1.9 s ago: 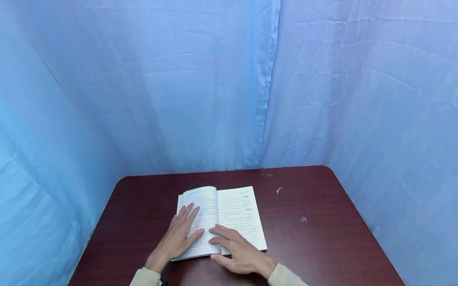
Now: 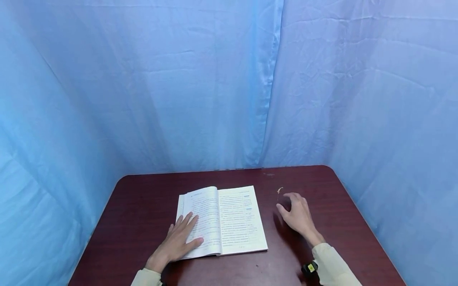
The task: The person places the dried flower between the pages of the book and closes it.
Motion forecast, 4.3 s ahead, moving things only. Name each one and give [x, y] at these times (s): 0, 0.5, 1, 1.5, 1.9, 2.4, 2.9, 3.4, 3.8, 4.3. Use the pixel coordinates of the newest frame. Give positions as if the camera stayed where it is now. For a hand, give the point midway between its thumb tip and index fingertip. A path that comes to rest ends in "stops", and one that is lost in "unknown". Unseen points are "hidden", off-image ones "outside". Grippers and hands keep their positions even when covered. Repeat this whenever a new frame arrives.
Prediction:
pale yellow dried flower: [279, 191] [279, 191] [280, 190] [275, 193] [274, 194] [259, 198] [240, 202] [233, 206] [231, 213] [231, 213]
right hand: [284, 199] [280, 198] [283, 196] [286, 198] [287, 201] [270, 201] [255, 206] [247, 210] stops

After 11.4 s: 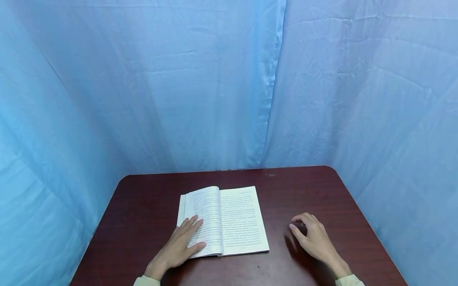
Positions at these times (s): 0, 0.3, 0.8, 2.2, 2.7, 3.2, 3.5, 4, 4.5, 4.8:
purple dried flower: [306, 221] [306, 221] [306, 221] [299, 215] [298, 216] [297, 216] [297, 216] [296, 217] [297, 215] [289, 211]
right hand: [293, 222] [296, 225] [305, 226] [304, 218] [307, 220] [307, 218] [306, 218] [307, 221] [307, 219] [299, 216]

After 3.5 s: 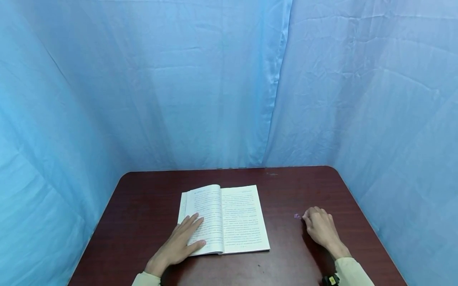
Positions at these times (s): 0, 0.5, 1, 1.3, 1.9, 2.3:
purple dried flower: [298, 216] [297, 217] [298, 214] [291, 211] [250, 207] hidden
right hand: [307, 217] [308, 221] [308, 219] [300, 216] [260, 212] unknown

